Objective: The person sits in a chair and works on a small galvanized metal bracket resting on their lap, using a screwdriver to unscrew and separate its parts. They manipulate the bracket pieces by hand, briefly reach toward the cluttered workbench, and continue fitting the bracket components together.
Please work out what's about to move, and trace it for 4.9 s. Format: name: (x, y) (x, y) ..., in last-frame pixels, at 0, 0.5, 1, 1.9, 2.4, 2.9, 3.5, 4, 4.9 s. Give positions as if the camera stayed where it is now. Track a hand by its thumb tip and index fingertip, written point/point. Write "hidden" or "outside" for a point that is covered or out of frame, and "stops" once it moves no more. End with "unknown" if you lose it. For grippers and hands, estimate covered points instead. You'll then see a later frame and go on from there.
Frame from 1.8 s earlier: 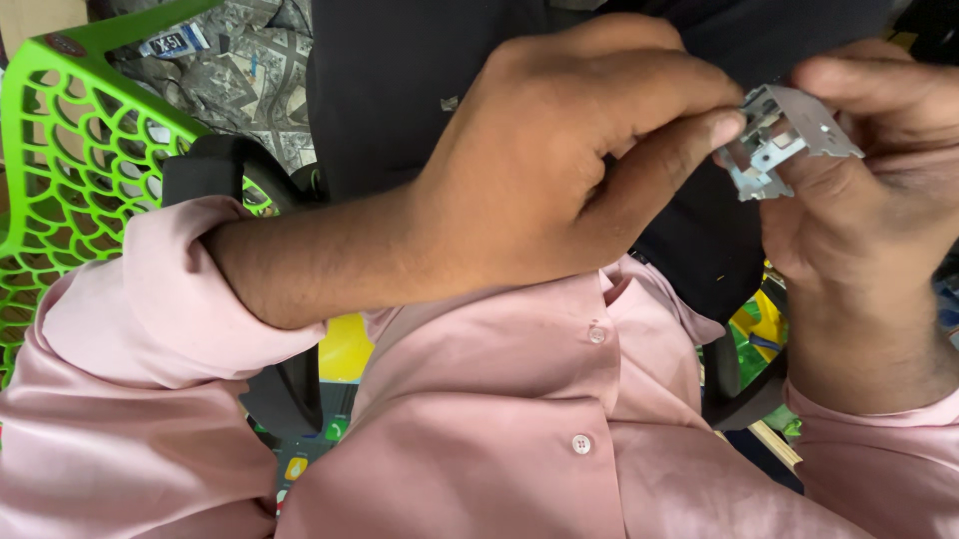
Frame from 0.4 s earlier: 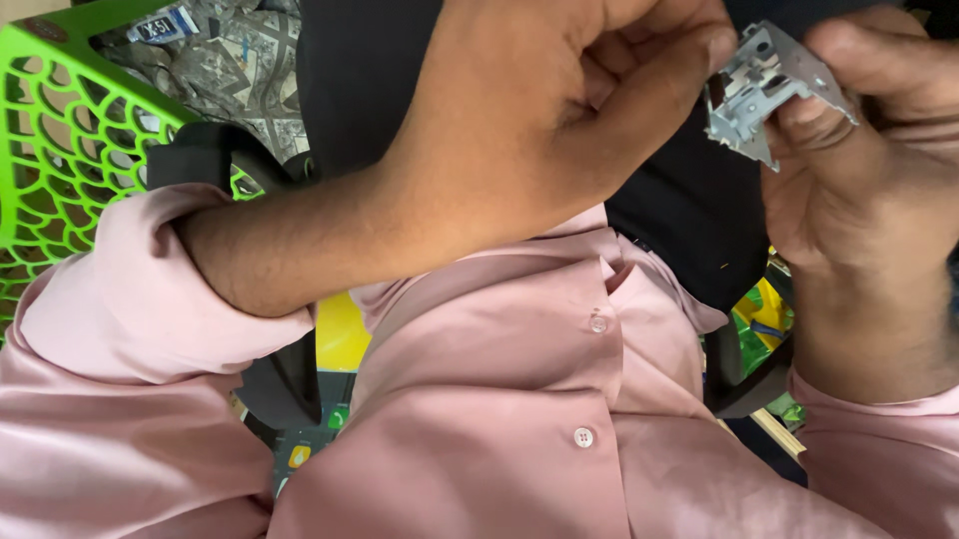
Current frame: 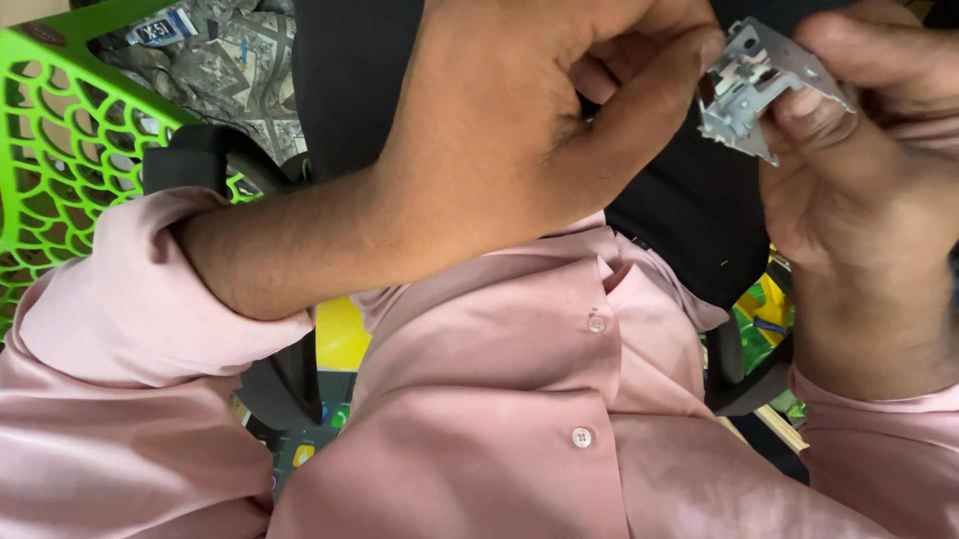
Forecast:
small galvanized metal bracket: (764, 85) (752, 89) (730, 80) (731, 96) (726, 115) (730, 125) (734, 119) (745, 107) (737, 95)
left hand: (678, 52)/(684, 52) (680, 54)/(681, 38) (662, 36)/(656, 75) (683, 61)/(726, 20) (680, 80)/(725, 57) (678, 95)/(718, 66) (665, 81)/(721, 71) (676, 78)/(730, 57) (687, 171)/(749, 51)
right hand: (799, 103)/(829, 64) (802, 104)/(825, 67) (791, 87)/(803, 47) (742, 110)/(778, 49) (735, 109)/(753, 84) (743, 118)/(751, 97) (755, 114)/(743, 90) (770, 108)/(751, 85) (764, 102)/(755, 104)

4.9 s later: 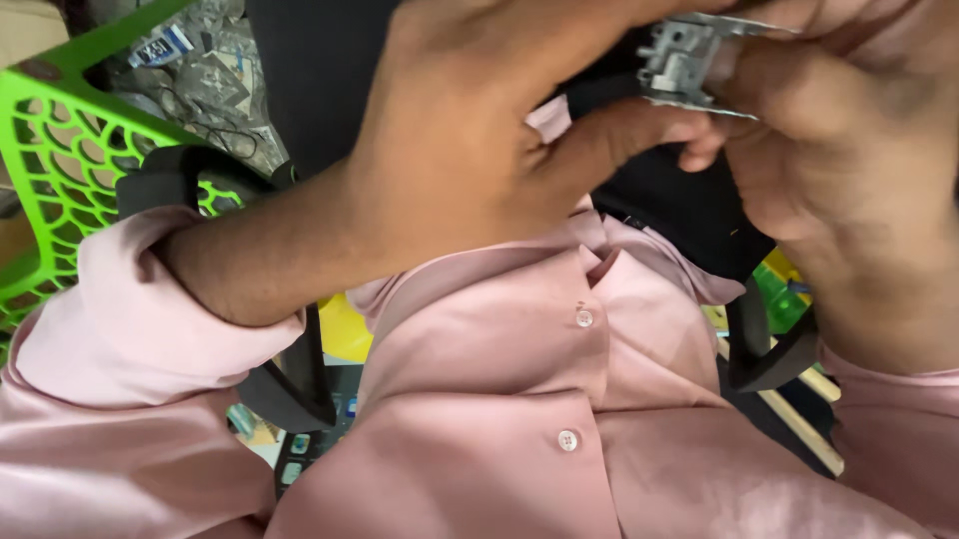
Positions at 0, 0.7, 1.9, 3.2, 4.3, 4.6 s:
small galvanized metal bracket: (692, 63) (645, 86) (743, 188) (781, 162) outside hidden
left hand: (639, 156)/(677, 17) (651, 157)/(662, 43) (614, 167)/(650, 145) (641, 186)/(732, 131) outside outside
right hand: (736, 64)/(722, 68) (667, 71)/(686, 64) (684, 152)/(746, 97) (712, 121)/(733, 69) outside outside

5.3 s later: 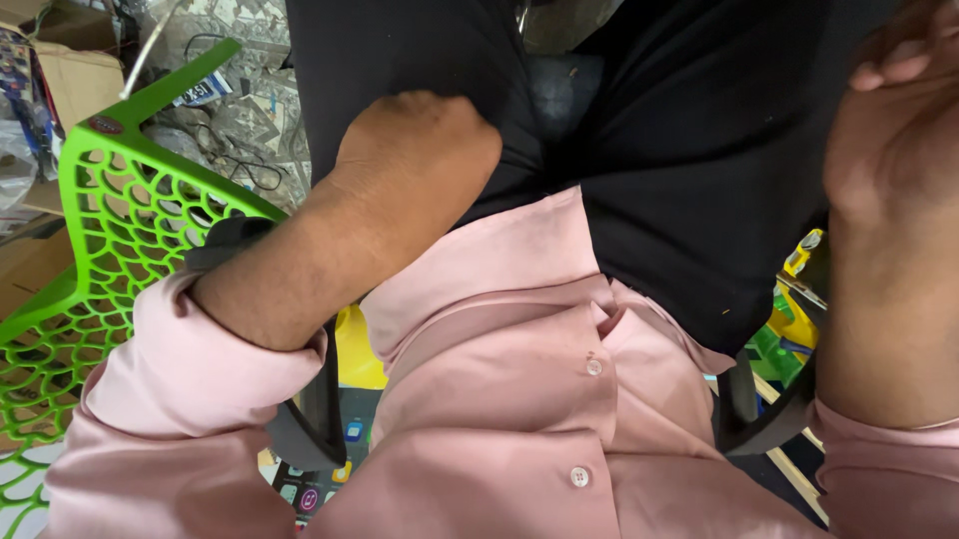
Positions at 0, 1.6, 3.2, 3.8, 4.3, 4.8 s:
small galvanized metal bracket: hidden hidden (885, 89) (820, 229) (733, 414) outside
left hand: (438, 168)/(444, 167) (497, 116)/(498, 97) (488, 79)/(534, 50) unknown
right hand: outside/(930, 19) outside outside/(902, 31) unknown

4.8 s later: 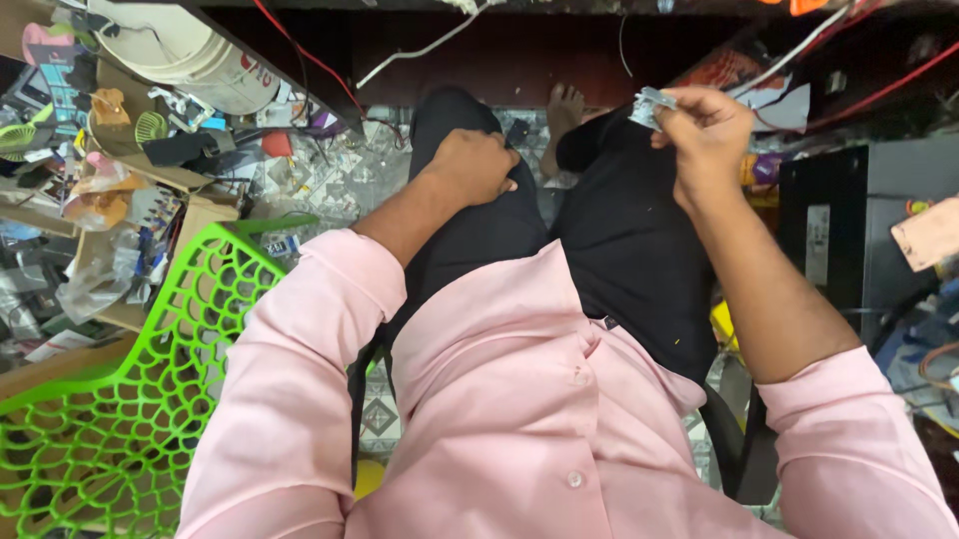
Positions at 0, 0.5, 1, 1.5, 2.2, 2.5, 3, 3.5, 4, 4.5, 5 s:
small galvanized metal bracket: (650, 108) (629, 313) (650, 308) (648, 305) (649, 305) (656, 301) (706, 301) (666, 303) (665, 307) (668, 310) (672, 313)
left hand: (554, 189)/(545, 149) (500, 344)/(490, 328) (478, 359)/(495, 333) (475, 345)/(490, 322) (473, 336)/(489, 316) (469, 332)/(486, 315) (468, 332)/(484, 317) (476, 336)/(492, 319) stops
right hand: outside (627, 284)/(631, 281) (659, 308)/(662, 301) (650, 298)/(658, 296) (654, 300)/(657, 295) (661, 301)/(666, 294) (716, 305)/(709, 300) (672, 300)/(682, 306) (672, 306)/(681, 309) (676, 308)/(683, 310) (678, 317)/(685, 316)

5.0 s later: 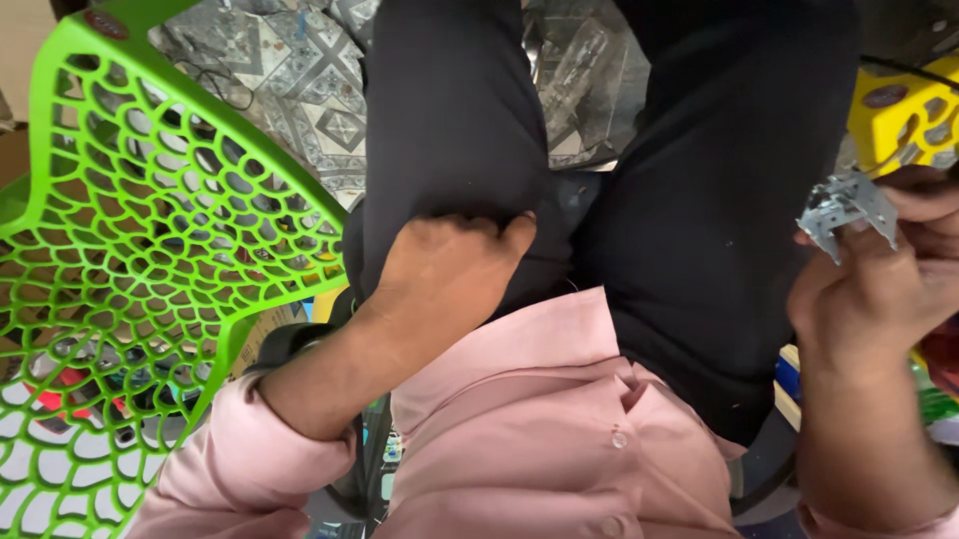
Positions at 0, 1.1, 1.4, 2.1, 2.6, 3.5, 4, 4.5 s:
small galvanized metal bracket: (845, 210) (847, 212) (850, 212) (835, 213) (837, 208) (820, 193) (780, 217) (794, 219)
left hand: (500, 248)/(521, 220) (494, 253)/(517, 222) (495, 257)/(519, 224) (495, 260)/(519, 229) (496, 249)/(518, 223) (500, 275)/(528, 239) (496, 279)/(503, 270) (503, 275)/(510, 264)
right hand: (857, 221)/(872, 220) (862, 220)/(876, 225) (864, 221)/(876, 227) (855, 219)/(859, 229) (864, 215)/(862, 216) (840, 186)/(851, 192) (801, 212)/(812, 219) (809, 211)/(816, 222)

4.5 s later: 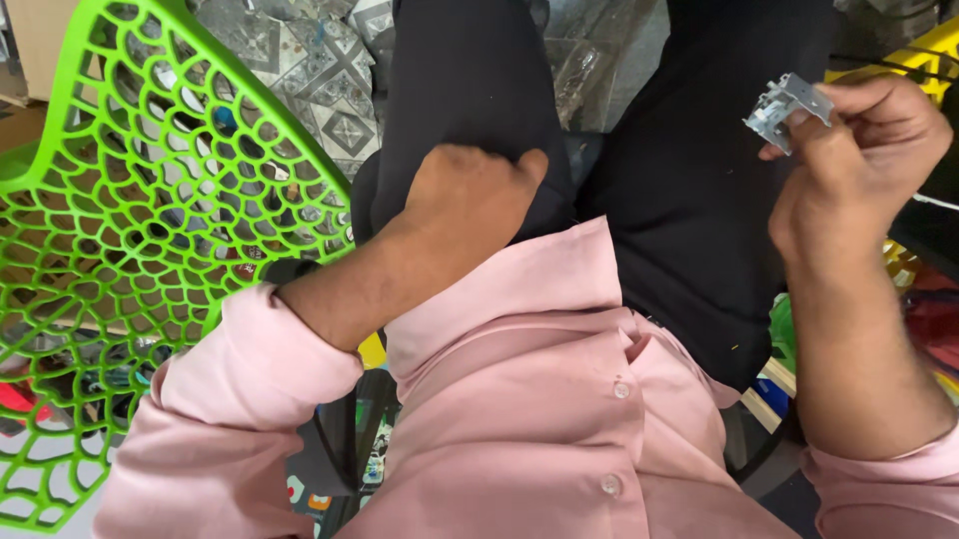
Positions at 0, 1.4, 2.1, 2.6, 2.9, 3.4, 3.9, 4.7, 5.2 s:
small galvanized metal bracket: (787, 111) (787, 138) (761, 173) (712, 75) outside hidden hidden hidden hidden
left hand: (504, 192)/(511, 181) (519, 201)/(524, 182) (536, 191)/(536, 175) (535, 138)/(521, 130) outside outside outside outside unknown
right hand: (800, 100)/(807, 111) (802, 92)/(796, 108) (772, 108)/(781, 90) (736, 71)/(753, 60) outside unknown

